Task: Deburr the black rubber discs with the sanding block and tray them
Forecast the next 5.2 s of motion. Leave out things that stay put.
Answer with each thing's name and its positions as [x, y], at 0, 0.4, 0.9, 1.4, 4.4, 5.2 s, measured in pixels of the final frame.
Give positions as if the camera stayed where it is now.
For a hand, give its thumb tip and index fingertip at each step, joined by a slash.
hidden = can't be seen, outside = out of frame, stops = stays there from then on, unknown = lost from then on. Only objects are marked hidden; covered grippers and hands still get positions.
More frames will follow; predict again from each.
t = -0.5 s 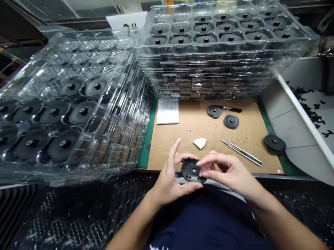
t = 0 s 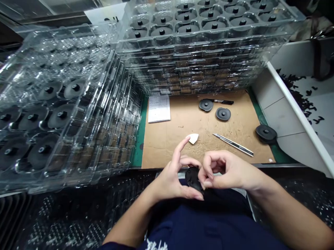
black rubber disc: [194, 178] [189, 166] [187, 166] [187, 166] hidden hidden
black rubber disc: hidden hidden hidden hidden outside [193, 131]
left hand: [203, 203]/[187, 138] [199, 188]/[168, 141] [193, 178]/[175, 163] [195, 177]/[177, 164] unknown
right hand: [206, 187]/[211, 179] [214, 173]/[212, 167] [206, 174]/[202, 168] [203, 172]/[205, 165] [310, 78]/outside [244, 113]/[245, 108]

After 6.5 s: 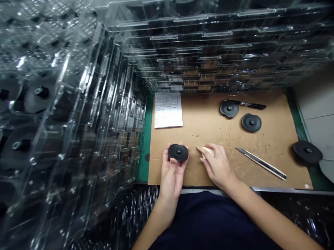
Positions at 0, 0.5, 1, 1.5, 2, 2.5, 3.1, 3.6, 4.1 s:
black rubber disc: [178, 152] [182, 147] [183, 148] [182, 148] [181, 150] [183, 148] [191, 163] [214, 200] [221, 231]
white triangular sanding block: [208, 152] [195, 141] [191, 146] [189, 156] [192, 157] [195, 158] [210, 178] [236, 213] hidden
left hand: [174, 156]/[171, 145] [181, 153]/[175, 142] [182, 154]/[175, 142] [181, 153]/[176, 142] [179, 153]/[175, 140] [180, 155]/[177, 140] [188, 173]/[188, 157] [215, 212]/[207, 173] [219, 237]/[214, 190]
right hand: [203, 157]/[197, 149] [197, 146]/[193, 144] [192, 149]/[187, 149] [192, 151]/[187, 151] [188, 148]/[182, 145] [194, 157]/[188, 157] [200, 185]/[188, 179] [235, 215]/[219, 208] [239, 230]/[219, 222]

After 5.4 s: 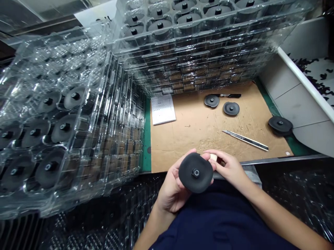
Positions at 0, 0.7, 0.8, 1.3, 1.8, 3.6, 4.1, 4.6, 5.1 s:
black rubber disc: [196, 173] [197, 171] [196, 170] [195, 165] [194, 158] [205, 170] [200, 168] [196, 165] [193, 162]
white triangular sanding block: [213, 158] [212, 160] [212, 160] [205, 155] [195, 147] [208, 137] [217, 161] hidden hidden
left hand: [190, 181]/[194, 152] [184, 175]/[196, 149] [184, 173]/[195, 149] [184, 165]/[194, 147] [188, 159]/[190, 145] [203, 172]/[202, 146] [183, 172]/[199, 150] unknown
right hand: [209, 161]/[204, 154] [207, 163]/[202, 156] [206, 164]/[201, 157] [204, 164]/[199, 158] [203, 152]/[195, 143] [212, 140]/[202, 136] [215, 163]/[209, 158] [205, 158]/[190, 157] [200, 152]/[188, 152]

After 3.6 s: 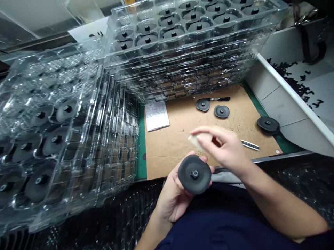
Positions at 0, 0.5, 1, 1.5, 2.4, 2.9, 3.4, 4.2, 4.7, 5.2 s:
black rubber disc: [195, 174] [188, 172] [185, 170] [183, 167] [176, 167] [182, 168] [190, 169] hidden hidden [183, 162]
white triangular sanding block: [196, 142] [209, 164] hidden hidden [159, 153] [170, 175] [203, 138] hidden hidden [202, 139]
left hand: [192, 177]/[192, 151] [172, 178]/[189, 155] unknown
right hand: [199, 145]/[191, 141] [208, 166]/[203, 161] [193, 162]/[179, 163] [188, 157]/[177, 158] [172, 167]/[161, 162] [188, 173]/[171, 173] [205, 140]/[198, 137] [194, 166]/[181, 168] [197, 152]/[185, 154] [205, 144]/[198, 136]

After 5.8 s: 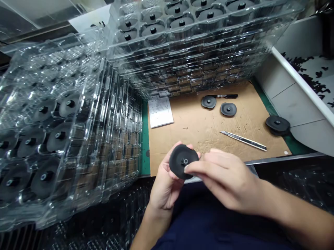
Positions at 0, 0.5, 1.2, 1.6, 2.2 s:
black rubber disc: [184, 162] [190, 173] [193, 166] [183, 169] [193, 170]
white triangular sanding block: [202, 141] [196, 142] [196, 144] [196, 145] [187, 150]
left hand: [188, 163]/[181, 144] [182, 171]/[193, 154] [186, 172]/[188, 153] [175, 174]/[180, 152] [203, 187]/[164, 156]
right hand: [200, 177]/[185, 172] [200, 142]/[192, 139] [201, 161]/[188, 156] [196, 146]/[189, 143] [209, 159]/[201, 153]

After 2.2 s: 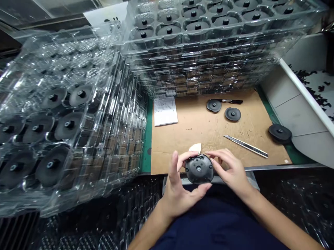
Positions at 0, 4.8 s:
right hand: [213, 161]/[206, 154] outside

